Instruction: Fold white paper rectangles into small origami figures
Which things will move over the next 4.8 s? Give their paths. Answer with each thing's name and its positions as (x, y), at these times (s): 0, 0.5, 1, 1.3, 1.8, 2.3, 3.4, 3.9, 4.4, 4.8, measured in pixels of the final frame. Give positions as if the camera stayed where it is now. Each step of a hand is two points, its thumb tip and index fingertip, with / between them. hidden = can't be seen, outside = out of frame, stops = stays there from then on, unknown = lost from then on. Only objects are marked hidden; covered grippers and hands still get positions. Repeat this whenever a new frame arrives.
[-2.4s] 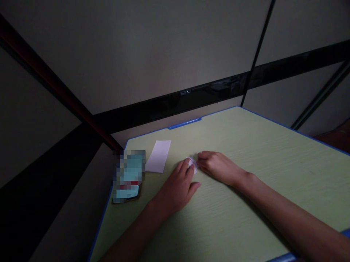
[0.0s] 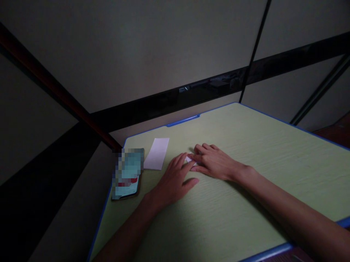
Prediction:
left hand: (196, 181)/(196, 163) (197, 181)/(196, 161) (196, 182)/(196, 162) (196, 181)/(196, 162) (195, 175)/(192, 159) (196, 182)/(197, 161) (192, 177)/(192, 160) (172, 162)/(175, 157) (182, 167)/(186, 163) (185, 167)/(186, 156)
right hand: (192, 171)/(189, 159) (196, 168)/(202, 166) (199, 166)/(207, 167) (199, 165)/(205, 166) (197, 166)/(196, 167) (196, 158)/(197, 161) (191, 162)/(194, 157) (196, 156)/(197, 158) (194, 162)/(185, 152) (195, 164)/(189, 156)

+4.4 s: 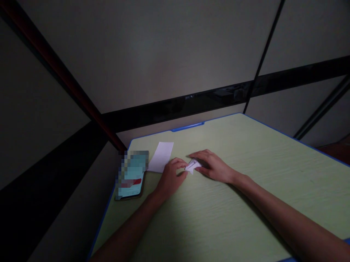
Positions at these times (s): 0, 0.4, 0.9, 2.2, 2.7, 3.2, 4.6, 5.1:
small white origami figure: (192, 166) (196, 166) (194, 167) (194, 160) (187, 159) (186, 158) (186, 160) (197, 155)
left hand: (186, 172)/(190, 168) (188, 171)/(190, 162) (189, 166)/(187, 168) (187, 164)/(186, 163) (191, 165)/(191, 163) (189, 164)/(189, 163) (189, 162)/(187, 168) (182, 159)/(183, 162)
right hand: (198, 168)/(189, 157) (199, 170)/(193, 161) (188, 174)/(189, 166) (192, 166)/(197, 159) (190, 161)/(191, 163) (189, 167)/(191, 163) (189, 165)/(195, 169) (207, 153)/(205, 155)

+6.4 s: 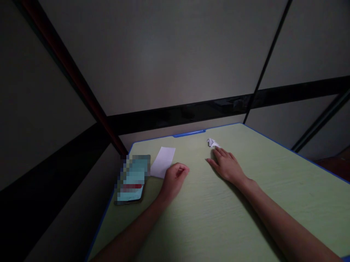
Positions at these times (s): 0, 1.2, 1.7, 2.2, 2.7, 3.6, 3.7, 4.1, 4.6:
left hand: (187, 171)/(189, 173) (165, 175)/(168, 180) (170, 177)/(170, 179) (171, 177)/(170, 179) (170, 176)/(171, 180) (171, 177)/(170, 179) (171, 177)/(170, 179) (174, 176)/(171, 177) (171, 175)/(173, 177)
right hand: (208, 159)/(212, 152) (196, 173)/(192, 167) (186, 191)/(179, 181) (184, 192)/(178, 182) (185, 192)/(178, 181) (185, 192)/(178, 181) (184, 192)/(178, 180) (184, 190)/(177, 178) (184, 190)/(175, 178)

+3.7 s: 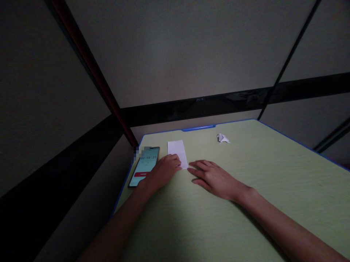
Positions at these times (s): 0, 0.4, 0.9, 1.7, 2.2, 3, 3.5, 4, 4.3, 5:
white paper rectangle: (177, 151) (177, 151) (177, 151) (206, 150) (199, 163) (200, 166) (199, 158) (204, 160) stops
left hand: (181, 167)/(180, 170) (184, 167)/(181, 168) (181, 166)/(183, 168) (203, 166)/(199, 168) (197, 160)/(196, 159) (195, 160)/(194, 158) (201, 164)/(198, 161) (204, 170)/(205, 170) (190, 155)/(196, 160) (198, 160)/(196, 169)
right hand: (194, 182)/(188, 171) (195, 180)/(187, 169) (195, 180)/(185, 169) (208, 154)/(204, 155) (203, 159)/(198, 162) (206, 173)/(200, 166) (207, 169)/(208, 170) (208, 157)/(212, 163) stops

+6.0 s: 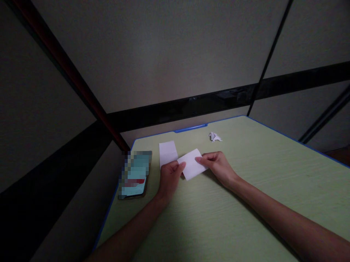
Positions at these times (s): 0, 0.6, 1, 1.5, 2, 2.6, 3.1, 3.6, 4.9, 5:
left hand: (186, 163)/(180, 175) (193, 169)/(194, 175) (195, 169)/(196, 173) (196, 170)/(196, 173) (196, 169)/(196, 173) (195, 168)/(197, 172) (192, 165)/(193, 172) (189, 163)/(192, 170) (184, 161)/(188, 161) (186, 161)/(189, 161)
right hand: (196, 159)/(201, 167) (198, 158)/(202, 162) (199, 157)/(202, 160) (198, 158)/(202, 160) (198, 157)/(203, 160) (199, 156)/(203, 161) (197, 160)/(205, 155) (195, 161)/(203, 153) (195, 162)/(193, 164) (194, 162)/(191, 162)

